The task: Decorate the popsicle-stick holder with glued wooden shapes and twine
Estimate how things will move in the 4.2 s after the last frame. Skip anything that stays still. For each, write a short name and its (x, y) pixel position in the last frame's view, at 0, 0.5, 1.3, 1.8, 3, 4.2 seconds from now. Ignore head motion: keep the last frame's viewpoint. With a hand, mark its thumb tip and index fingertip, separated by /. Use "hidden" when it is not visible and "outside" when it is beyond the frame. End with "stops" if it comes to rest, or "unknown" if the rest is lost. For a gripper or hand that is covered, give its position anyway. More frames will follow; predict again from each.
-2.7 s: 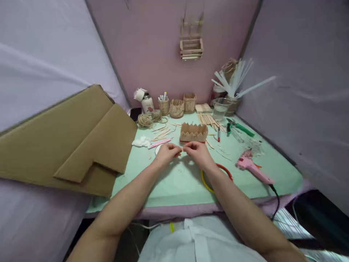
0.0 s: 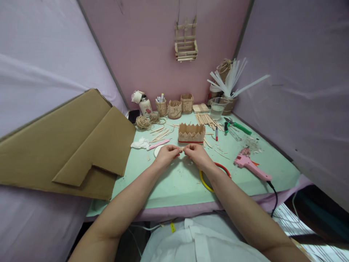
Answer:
small wooden cutout shape: (182, 150) (182, 150) (183, 150) (182, 153) (183, 155) (189, 156)
left hand: (185, 148)/(181, 152) (185, 149)/(181, 153) (184, 149)/(182, 152) (179, 153)/(178, 154) (184, 154)/(182, 155) (184, 157)/(189, 156)
right hand: (184, 150)/(185, 152) (184, 150)/(185, 153) (184, 150)/(186, 153) (184, 154)/(185, 157) (243, 157)/(246, 155) (245, 165)/(233, 168)

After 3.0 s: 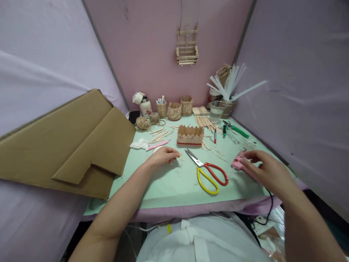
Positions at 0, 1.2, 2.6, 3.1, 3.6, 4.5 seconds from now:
pink hot glue gun: (242, 164) (238, 163) (228, 169) (228, 169) (229, 168) (242, 162)
small wooden cutout shape: (181, 156) (186, 157) (193, 163) (193, 163) (193, 163) (179, 144)
left hand: (181, 155)/(179, 156) (182, 158)/(186, 157) (187, 164)/(192, 162) (188, 164)/(193, 163) (188, 165)/(193, 163) (177, 145)/(177, 146)
right hand: (239, 159)/(242, 157) (240, 167)/(229, 170) (230, 169)/(222, 174) (230, 171)/(224, 170) (231, 170)/(224, 171) (240, 165)/(249, 167)

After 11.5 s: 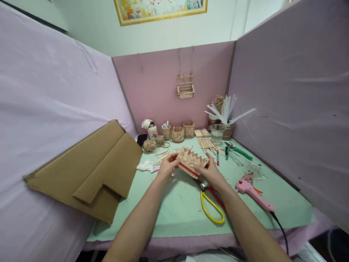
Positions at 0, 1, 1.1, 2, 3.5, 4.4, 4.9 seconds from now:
left hand: (183, 159)/(180, 155) (182, 157)/(179, 155) (182, 157)/(179, 155) (182, 156)/(180, 155) (158, 150)/(158, 150) (165, 179)/(167, 179) (159, 157)/(159, 156)
right hand: (194, 165)/(206, 152) (193, 167)/(206, 151) (193, 167)/(205, 151) (194, 166)/(206, 150) (197, 165)/(205, 142) (199, 184)/(198, 177) (188, 177)/(187, 173)

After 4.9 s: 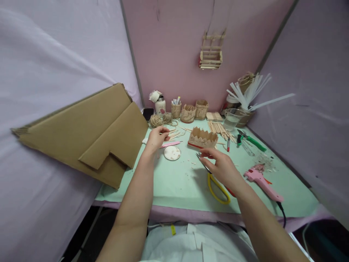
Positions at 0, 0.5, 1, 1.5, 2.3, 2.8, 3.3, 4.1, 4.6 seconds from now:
right hand: (201, 158)/(198, 153) (179, 149)/(177, 151) (178, 149)/(176, 149) (176, 152)/(177, 154) (191, 127)/(189, 127) (189, 113)/(189, 110) (184, 110)/(185, 107) (193, 109)/(194, 108) unknown

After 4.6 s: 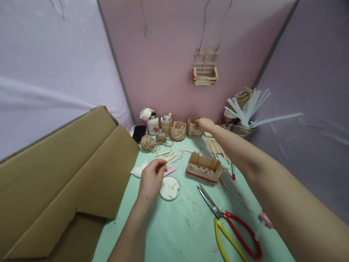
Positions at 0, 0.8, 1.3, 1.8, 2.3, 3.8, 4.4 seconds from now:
small wooden cutout shape: hidden hidden hidden (184, 178) (201, 187) (205, 190) (199, 189)
left hand: (166, 165)/(167, 164) (161, 164)/(162, 162) (162, 164)/(162, 163) (181, 175)/(177, 170) (203, 190)/(198, 183) (209, 193)/(202, 190) (201, 188)/(197, 186)

